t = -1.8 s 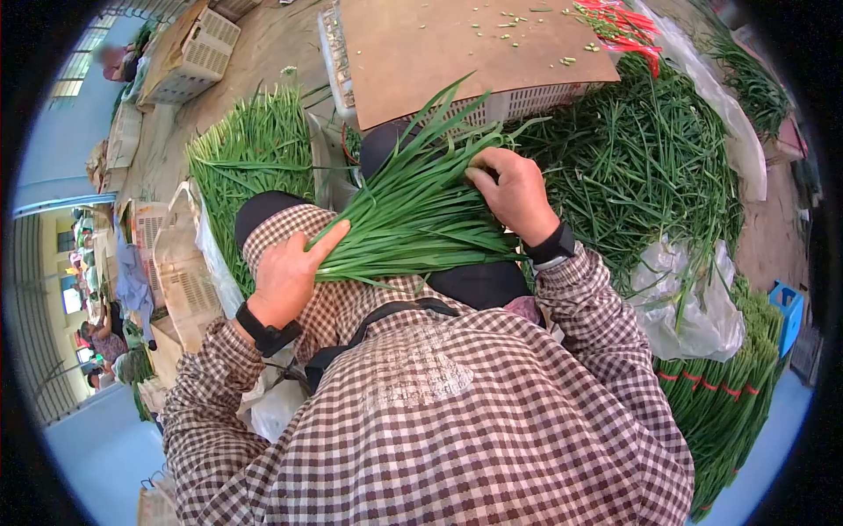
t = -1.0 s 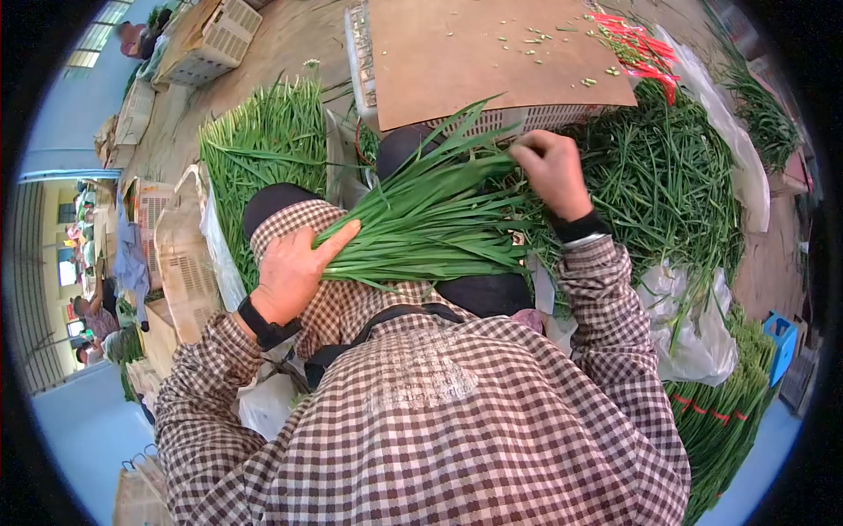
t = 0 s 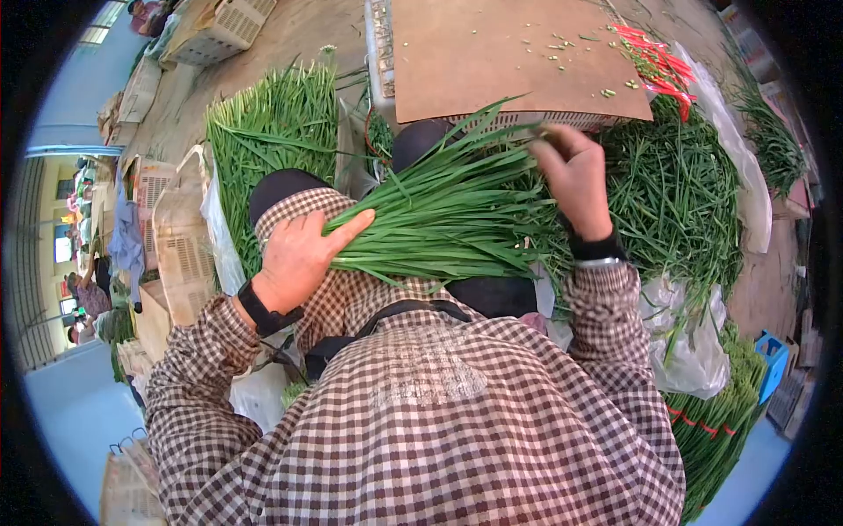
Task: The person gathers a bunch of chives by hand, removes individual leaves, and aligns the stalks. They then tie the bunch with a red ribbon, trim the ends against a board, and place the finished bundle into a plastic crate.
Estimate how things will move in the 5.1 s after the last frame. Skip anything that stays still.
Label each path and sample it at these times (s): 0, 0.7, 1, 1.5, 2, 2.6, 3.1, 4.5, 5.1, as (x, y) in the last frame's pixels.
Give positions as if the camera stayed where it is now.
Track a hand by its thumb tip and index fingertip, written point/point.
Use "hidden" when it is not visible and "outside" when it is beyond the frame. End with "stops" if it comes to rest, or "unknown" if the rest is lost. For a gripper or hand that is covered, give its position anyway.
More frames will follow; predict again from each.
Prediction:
trimmed bunch of green chives: (432, 213) (431, 212) (429, 213) (429, 215) (439, 211) (485, 237) (612, 261) (547, 214) (522, 127)
left hand: (323, 241)/(371, 213) (325, 244)/(369, 215) (325, 244)/(369, 213) (325, 243)/(370, 214) (329, 240)/(371, 214) (394, 211)/(403, 202) (400, 81)/(410, 54) (572, 166)/(587, 151) (488, 67)/(483, 60)
right hand: (532, 145)/(530, 138) (615, 173)/(624, 162) (502, 210)/(514, 199) (498, 201)/(499, 198) (610, 212)/(626, 187) (418, 256)/(427, 168) (588, 267)/(603, 233) (591, 113)/(583, 121) (677, 248)/(683, 235)

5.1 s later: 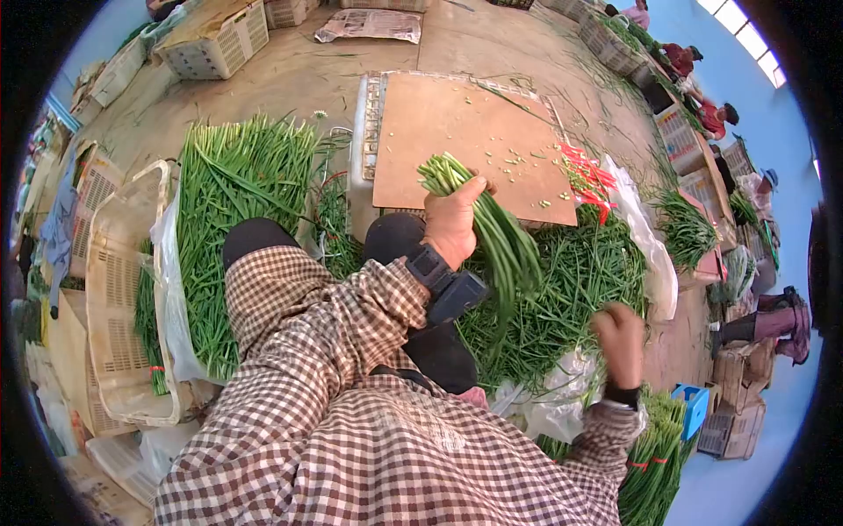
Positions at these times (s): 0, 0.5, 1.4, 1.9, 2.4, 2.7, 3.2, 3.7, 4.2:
trimmed bunch of green chives: (494, 230) (537, 190) (513, 87) (554, 146) (580, 169) (603, 172) (471, 132) (324, 125) (215, 153)
left hand: (480, 180)/(477, 174) (499, 165)/(502, 158) (455, 68)/(479, 80) (494, 205)/(486, 204) (530, 226)/(517, 217) (434, 211)/(431, 197) (331, 181)/(341, 147) (336, 164)/(348, 148) (226, 167)/(243, 157)
right hand: (597, 318)/(600, 309) (561, 180)/(548, 156) (479, 108)/(484, 98) (553, 132)/(543, 130) (578, 146)/(570, 144) (614, 145)/(605, 145) (484, 80)/(470, 84) (337, 72)/(329, 74) (336, 237)/(337, 233)

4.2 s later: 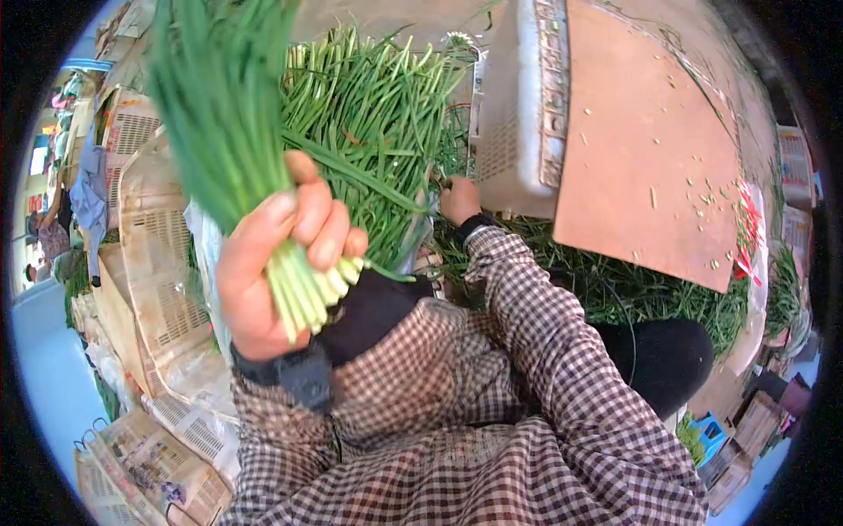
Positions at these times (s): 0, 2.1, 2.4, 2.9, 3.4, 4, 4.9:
trimmed bunch of green chives: (244, 164) (770, 257) (732, 282) (741, 188) (642, 82) (611, 83) (642, 104)
red ribbon: hidden hidden hidden (621, 83) (612, 74) (599, 40) (598, 72)
single long chive stalk: (342, 168) (342, 168) (342, 168) (342, 168) (342, 168) (342, 168) (240, 124)
left hand: (277, 199)/(315, 157) (674, 355)/(708, 299) (725, 344)/(736, 280) (624, 130)/(618, 117) (603, 123)/(606, 106) (594, 130)/(591, 119) (213, 94)/(215, 96)
right hand: (444, 193)/(444, 186) (707, 327)/(770, 304) (738, 301)/(748, 281) (744, 191)/(755, 177) (629, 77)/(633, 62) (613, 100)/(602, 44) (666, 113)/(659, 80)

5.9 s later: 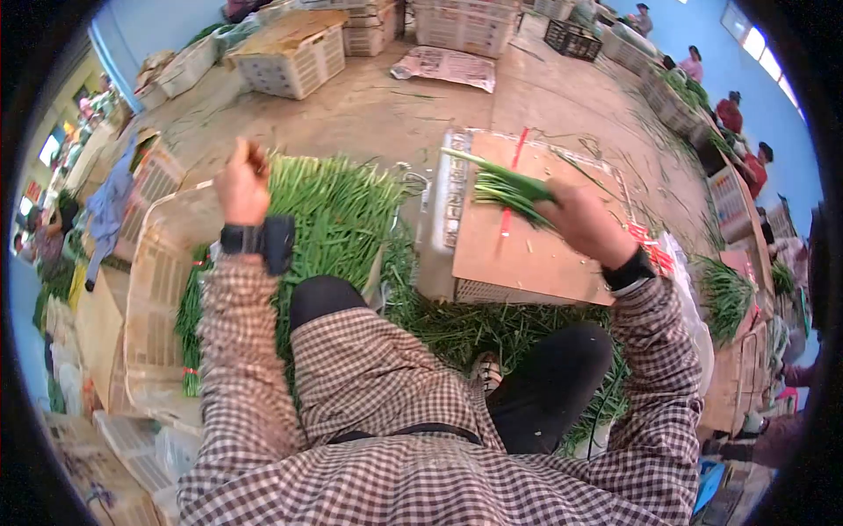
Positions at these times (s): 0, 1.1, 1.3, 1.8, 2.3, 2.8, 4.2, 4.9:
white plastic sheet: (231, 301) (231, 301) (231, 301) (231, 301) (231, 301) (231, 301) (216, 264) (210, 331)
left hand: (252, 141)/(259, 150) (381, 307)/(379, 302) (396, 349)/(391, 342) (407, 433)/(407, 421) (268, 434)/(268, 429) (255, 390)/(245, 373) (227, 271)/(235, 273) (208, 370)/(204, 367)
right hand: (538, 205)/(539, 199) (570, 288)/(566, 263) (688, 329)/(691, 297) (495, 449)/(487, 433) (418, 408)/(413, 398) (335, 380)/(322, 369) (335, 370)/(324, 360) (333, 372)/(324, 362)

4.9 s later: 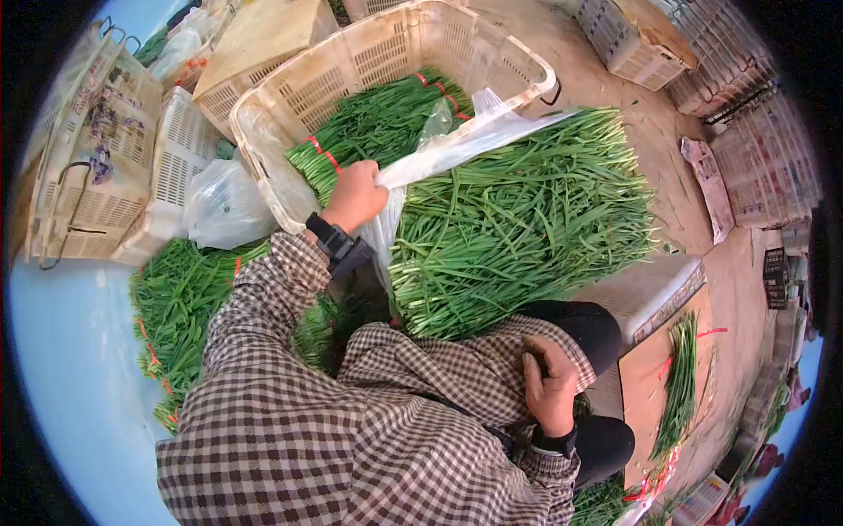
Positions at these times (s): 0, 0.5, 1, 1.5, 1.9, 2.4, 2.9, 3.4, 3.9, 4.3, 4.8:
white plastic sheet: (421, 160) (412, 154) (405, 137) (404, 164) (396, 162) (389, 154) (386, 159) (388, 155) (388, 156) stops
left hand: (379, 189)/(376, 179) (384, 158)/(390, 157) (388, 146)/(380, 142) (391, 188)/(386, 184) (378, 178)/(376, 178) (376, 162)/(377, 160) (377, 166)/(377, 163) (377, 164)/(379, 162) (376, 165)/(378, 164) (375, 166)/(379, 164) (375, 174)/(375, 169)
right hand: (530, 354)/(531, 338) (529, 356)/(531, 341) (436, 196)/(428, 165) (428, 197)/(420, 176) (427, 193)/(422, 182) (429, 188)/(426, 180) (423, 197)/(426, 195) (425, 200)/(413, 184) (425, 210)/(413, 202) (454, 228)/(424, 202) (454, 228)/(428, 204)

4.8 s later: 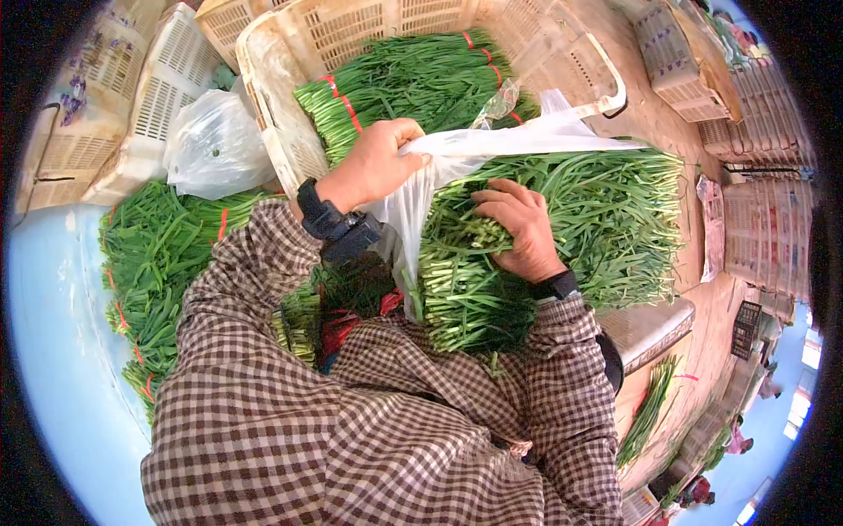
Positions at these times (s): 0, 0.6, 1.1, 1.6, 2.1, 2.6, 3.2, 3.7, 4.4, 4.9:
white plastic sheet: (450, 145) (508, 142) stops
untrimmed bunch of green chives: (485, 217) (504, 227) (564, 205) (621, 214) (665, 205) (702, 302) (623, 413) (621, 464) (556, 525) (542, 513)
loose chive leaf: hidden hidden hidden hidden hidden hidden hidden (599, 288) (698, 498) hidden
left hand: (425, 158)/(424, 149) (499, 157)/(512, 150) (482, 198)/(510, 174) (506, 191)/(514, 157) (644, 248)/(674, 204) (574, 218)/(587, 205) (640, 317)/(631, 307) (625, 269)/(605, 262) (684, 509)/(695, 503) outside/(622, 521)
right hand: (499, 241)/(482, 210) (494, 237)/(484, 222) (577, 208)/(585, 179) (700, 244)/(689, 216) (669, 237)/(679, 224) (749, 375)/(753, 354) (668, 448)/(690, 422) outside/(660, 525) outside outside

